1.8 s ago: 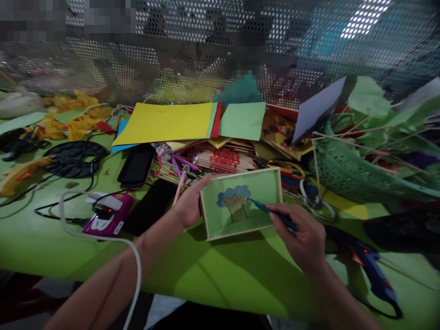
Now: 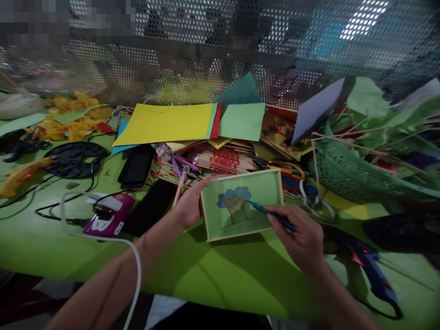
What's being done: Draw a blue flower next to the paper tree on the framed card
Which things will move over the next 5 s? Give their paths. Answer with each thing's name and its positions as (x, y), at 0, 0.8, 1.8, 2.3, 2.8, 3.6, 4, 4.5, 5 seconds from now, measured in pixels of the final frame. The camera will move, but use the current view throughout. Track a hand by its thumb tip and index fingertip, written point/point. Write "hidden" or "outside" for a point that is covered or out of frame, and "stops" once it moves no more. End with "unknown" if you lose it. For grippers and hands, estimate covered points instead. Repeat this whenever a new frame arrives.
framed green card with tree: (242, 204) (242, 204) (242, 203) (243, 204) (242, 203) (242, 205) (240, 203) (234, 199) (233, 201)
blue marker pen: (272, 215) (271, 216) (272, 216) (272, 215) (275, 214) (275, 213) (280, 216) (284, 210) (283, 206)
left hand: (213, 177)/(226, 179) (212, 177)/(226, 180) (212, 177)/(224, 179) (214, 176)/(226, 180) (212, 176)/(225, 179) (214, 176)/(226, 176) (214, 177)/(220, 178) (211, 173)/(219, 177) (213, 176)/(216, 175)
right hand: (273, 215)/(266, 211) (270, 216)/(266, 212) (272, 215)/(267, 211) (271, 216)/(266, 212) (273, 214)/(268, 210) (275, 214)/(270, 209) (278, 217)/(274, 211) (284, 212)/(279, 202) (284, 208)/(280, 198)

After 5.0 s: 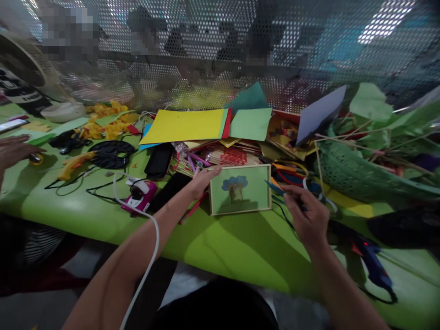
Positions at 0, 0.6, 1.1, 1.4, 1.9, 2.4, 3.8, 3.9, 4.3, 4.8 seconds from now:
framed green card with tree: (241, 190) (239, 186) (233, 186) (231, 185) (231, 182) (232, 183) (239, 185) (240, 187) (241, 189) (237, 200)
blue marker pen: (284, 194) (281, 195) (277, 197) (273, 198) (272, 189) (262, 191) (277, 180) (276, 179) (274, 181) (265, 186)
left hand: (224, 167)/(226, 169) (223, 167)/(229, 166) (220, 166)/(230, 163) (219, 163)/(229, 166) (218, 161)/(227, 168) (219, 163)/(227, 169) (216, 162)/(225, 169) (217, 163)/(225, 171) (224, 167)/(228, 176) (224, 179)/(223, 185)
right hand: (285, 196)/(282, 188) (283, 196)/(280, 189) (277, 199)/(274, 192) (274, 199)/(269, 193) (272, 189)/(267, 184) (261, 191)/(256, 186) (280, 183)/(276, 177) (279, 183)/(275, 177) (276, 182)/(273, 178) (267, 188)/(265, 184)

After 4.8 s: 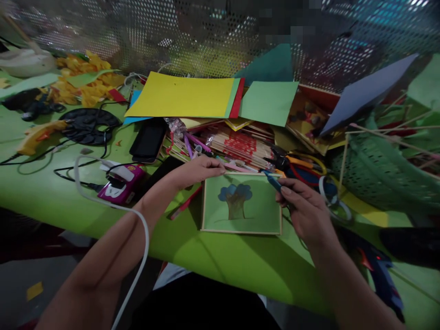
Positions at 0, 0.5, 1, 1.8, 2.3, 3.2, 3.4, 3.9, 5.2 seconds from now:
framed green card with tree: (242, 204) (237, 230) (233, 234) (236, 219) (235, 219) (231, 224) stops
blue marker pen: (276, 185) (280, 203) (289, 195) (287, 188) (292, 205) (289, 213) (290, 210) (294, 208) (245, 194)
left hand: (226, 172)/(224, 177) (220, 195)/(215, 199) (216, 199)/(218, 201) (214, 190)/(214, 192) (214, 186)/(218, 188) (223, 185)/(224, 186) (254, 235)/(252, 229) (256, 310)/(270, 269) (258, 315)/(279, 283)
right hand: (279, 187)/(276, 182) (283, 204)/(276, 200) (293, 196)/(287, 186) (288, 190)/(284, 180) (281, 222)/(281, 194) (280, 209)/(277, 207) (284, 205)/(281, 205) (288, 202)/(282, 202) (249, 193)/(236, 192)

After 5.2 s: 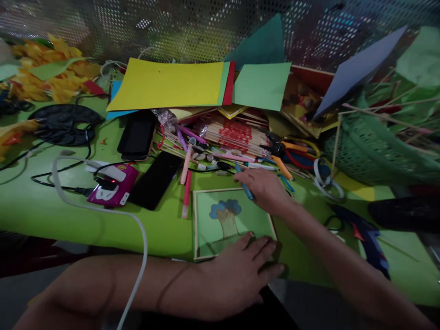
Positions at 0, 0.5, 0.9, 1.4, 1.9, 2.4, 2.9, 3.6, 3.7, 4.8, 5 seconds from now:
blue marker pen: (244, 183) (256, 189) (266, 194) (280, 201) stops
left hand: (265, 295)/(283, 264) (259, 278)/(279, 255) (265, 281)/(286, 261) (263, 269)/(283, 257) stops

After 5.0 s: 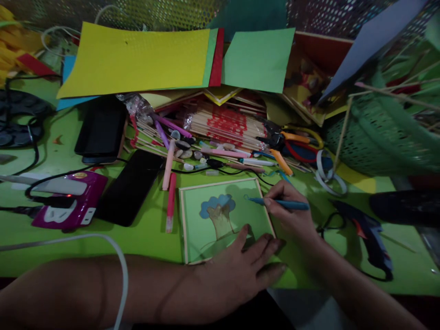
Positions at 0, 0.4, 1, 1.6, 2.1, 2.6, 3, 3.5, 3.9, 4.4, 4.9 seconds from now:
left hand: (262, 276)/(283, 264) (262, 275)/(284, 264) (268, 297)/(286, 262) (267, 294)/(285, 260) stops

